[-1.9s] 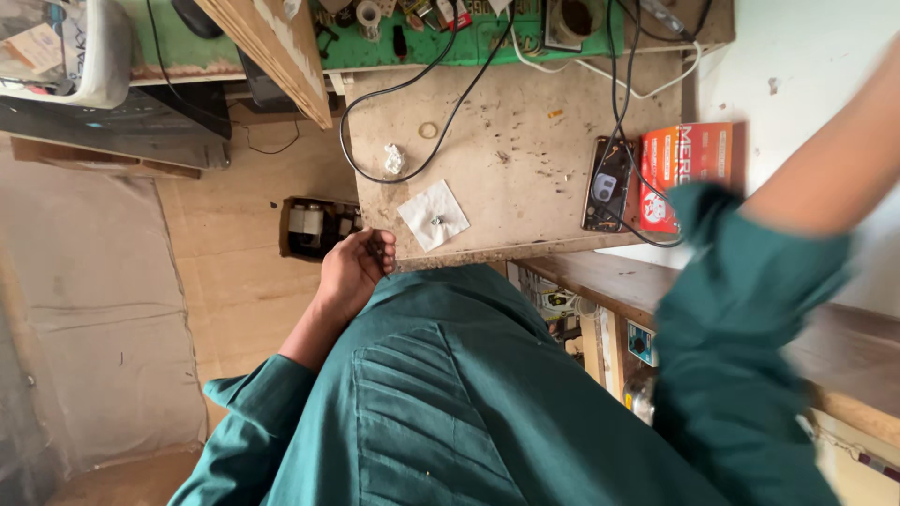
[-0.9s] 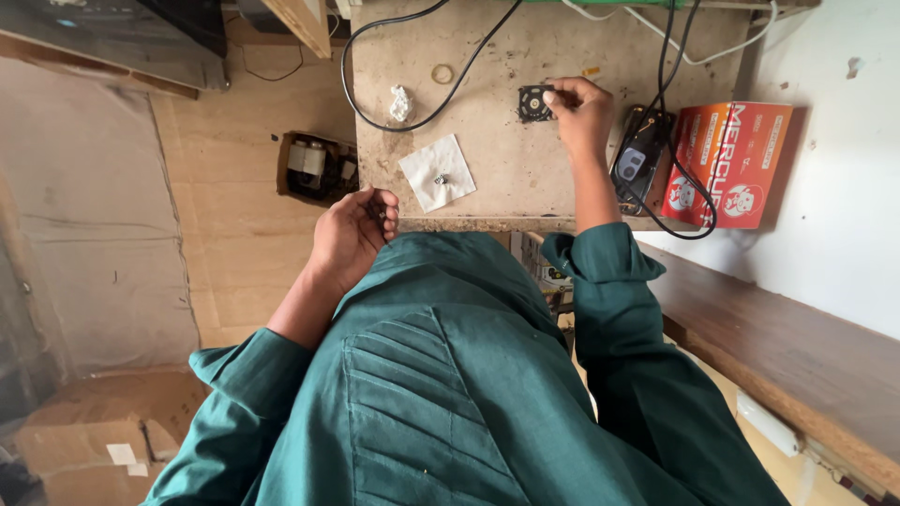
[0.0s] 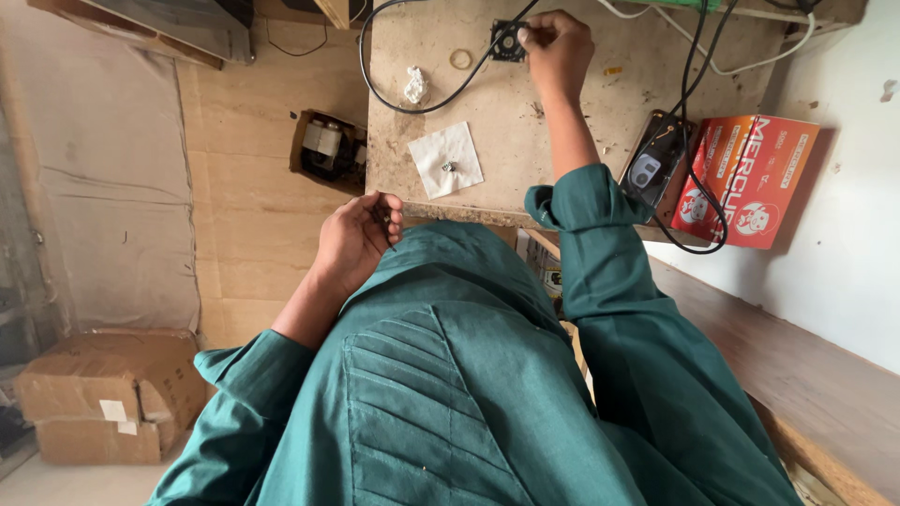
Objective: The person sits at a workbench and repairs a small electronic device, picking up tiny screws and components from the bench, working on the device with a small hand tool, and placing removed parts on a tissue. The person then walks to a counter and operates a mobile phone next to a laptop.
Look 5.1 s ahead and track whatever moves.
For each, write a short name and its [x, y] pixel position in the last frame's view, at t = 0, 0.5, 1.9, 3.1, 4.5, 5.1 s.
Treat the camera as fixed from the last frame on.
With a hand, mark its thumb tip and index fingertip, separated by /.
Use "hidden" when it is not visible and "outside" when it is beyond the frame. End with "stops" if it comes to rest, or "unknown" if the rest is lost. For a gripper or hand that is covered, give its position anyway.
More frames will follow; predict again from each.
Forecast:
small black square fan: [508, 41] [564, 74] [577, 96] [606, 143] [579, 211] [562, 208]
handful of small dark scraps: [381, 214] [394, 214] [390, 218] [390, 214] [391, 203] [397, 201]
left hand: [370, 192]/[394, 206] [384, 192]/[406, 208] [383, 195]/[405, 211] [384, 192]/[404, 208] [385, 179]/[404, 198] [392, 178]/[412, 198]
right hand: [520, 17]/[526, 14] [574, 58]/[580, 53] [583, 79]/[592, 73] [619, 132]/[630, 125] [591, 208]/[598, 201] [575, 208]/[582, 201]

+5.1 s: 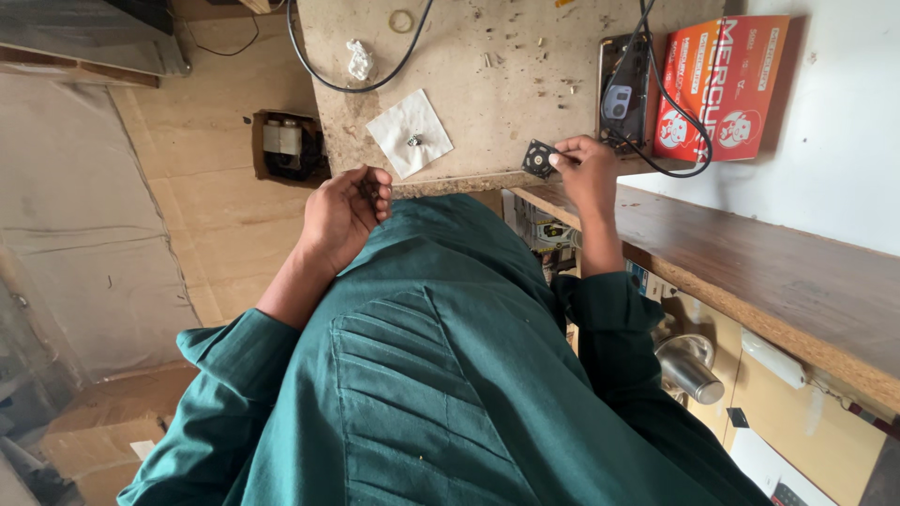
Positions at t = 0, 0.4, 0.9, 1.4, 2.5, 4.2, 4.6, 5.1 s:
small black square fan: [540, 159] [516, 162] [456, 170] [441, 152] [409, 121] [408, 157] stops
small shiny metal parts: [415, 139] [415, 139] [415, 139] [415, 139] hidden [413, 154] stops
handful of small dark scraps: [368, 188] [366, 192] [360, 199] [355, 200] [327, 212] [336, 201] stops
left hand: [358, 166]/[383, 182] [355, 169]/[379, 184] [347, 177]/[373, 189] [343, 181]/[368, 191] [310, 193]/[337, 198] [320, 181]/[347, 189] [320, 181]/[347, 187] [312, 177]/[342, 171]
right hand: [553, 157]/[558, 148] [530, 157]/[534, 148] [472, 163]/[477, 156] [456, 148]/[463, 141] [427, 118]/[434, 116] [424, 154]/[421, 144] [410, 170]/[410, 144] [406, 177]/[403, 139]

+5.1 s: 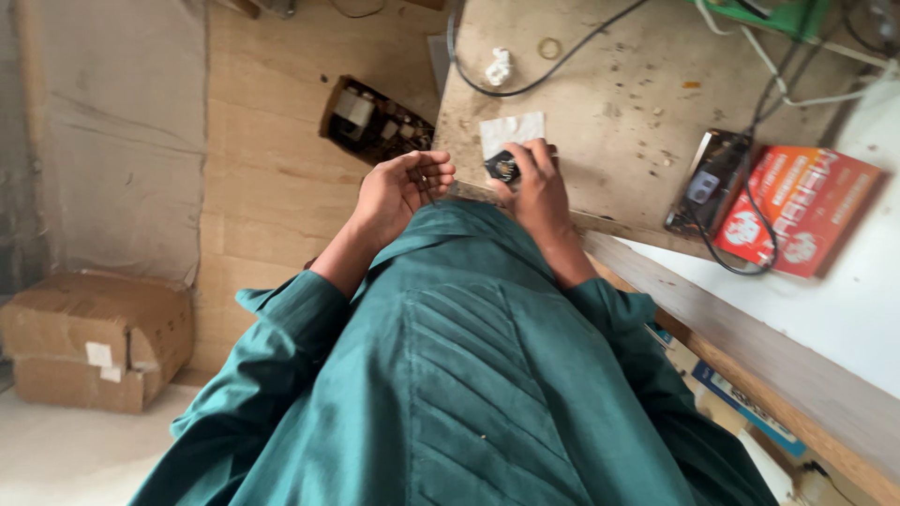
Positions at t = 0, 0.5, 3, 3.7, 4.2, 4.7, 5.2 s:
left hand: [412, 153]/[441, 158] [356, 110]/[368, 127] [452, 155]/[461, 155] [469, 175]/[476, 168] [443, 169]/[456, 163] [428, 167]/[441, 161] [239, 191]/[248, 186]
right hand: [492, 184]/[507, 149] [500, 180]/[514, 140] outside [540, 53]/[543, 48] [520, 123]/[522, 115] [445, 185]/[446, 175] [272, 165]/[274, 160]

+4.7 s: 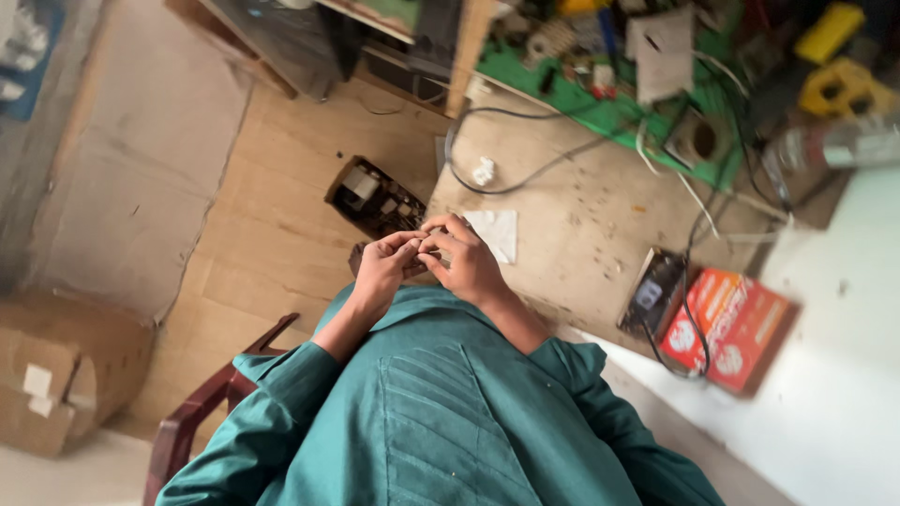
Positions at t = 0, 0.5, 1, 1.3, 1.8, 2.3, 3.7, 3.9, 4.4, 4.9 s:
left hand: [414, 240]/[426, 237] [241, 236]/[250, 233] [10, 195]/[23, 190] outside [147, 228]/[158, 228] [328, 264]/[336, 259] [454, 252]/[456, 244] [463, 233]/[464, 214] [472, 221]/[467, 220] [469, 216]/[462, 215]
right hand: [424, 256]/[427, 248] [279, 217]/[282, 213] [203, 210]/[208, 205] [262, 194]/[265, 190] [239, 204]/[237, 196] [363, 261]/[365, 255] [490, 184]/[499, 165] [480, 180]/[489, 161] [477, 185]/[485, 164] [485, 175]/[488, 165]

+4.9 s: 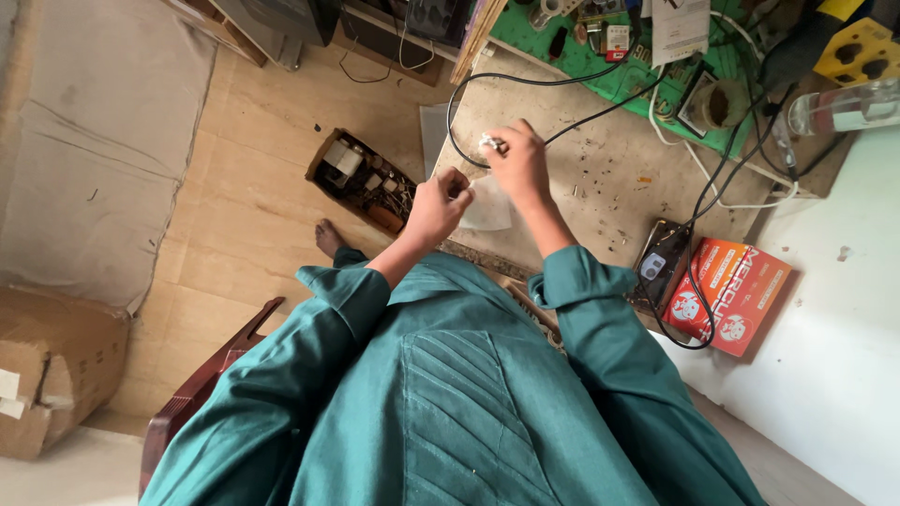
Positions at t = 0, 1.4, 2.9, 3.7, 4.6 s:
square white tissue: [485, 204] [487, 215] [368, 168] [286, 235] [227, 246]
left hand: [471, 192]/[463, 190] [483, 194]/[493, 193] [378, 159]/[370, 133] [243, 191]/[269, 176] [229, 211]/[231, 183]
right hand: [486, 147]/[489, 136] [547, 178]/[509, 184] [395, 157]/[396, 137] [292, 210]/[284, 209] [243, 227]/[223, 206]

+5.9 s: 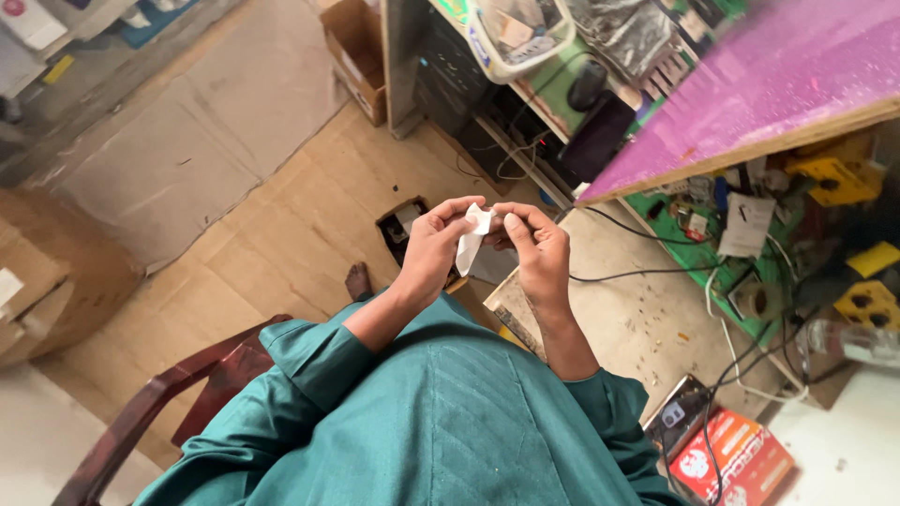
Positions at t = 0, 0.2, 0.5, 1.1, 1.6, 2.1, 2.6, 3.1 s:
square white tissue: [472, 236] [488, 237] [513, 248] [528, 280] [518, 271] [541, 277] [636, 278] hidden
left hand: [473, 219]/[484, 200] [497, 225]/[501, 203] [520, 239]/[529, 218] [520, 291]/[525, 234] [501, 255]/[518, 260] [533, 269]/[546, 262] [585, 295]/[593, 281] [475, 283]/[482, 278]
right hand: [508, 218]/[495, 209] [512, 231]/[514, 210] [518, 244]/[539, 215] [524, 284]/[529, 274] [525, 278]/[528, 259] [558, 279]/[567, 264] [647, 283]/[649, 271] [831, 42]/[843, 28]

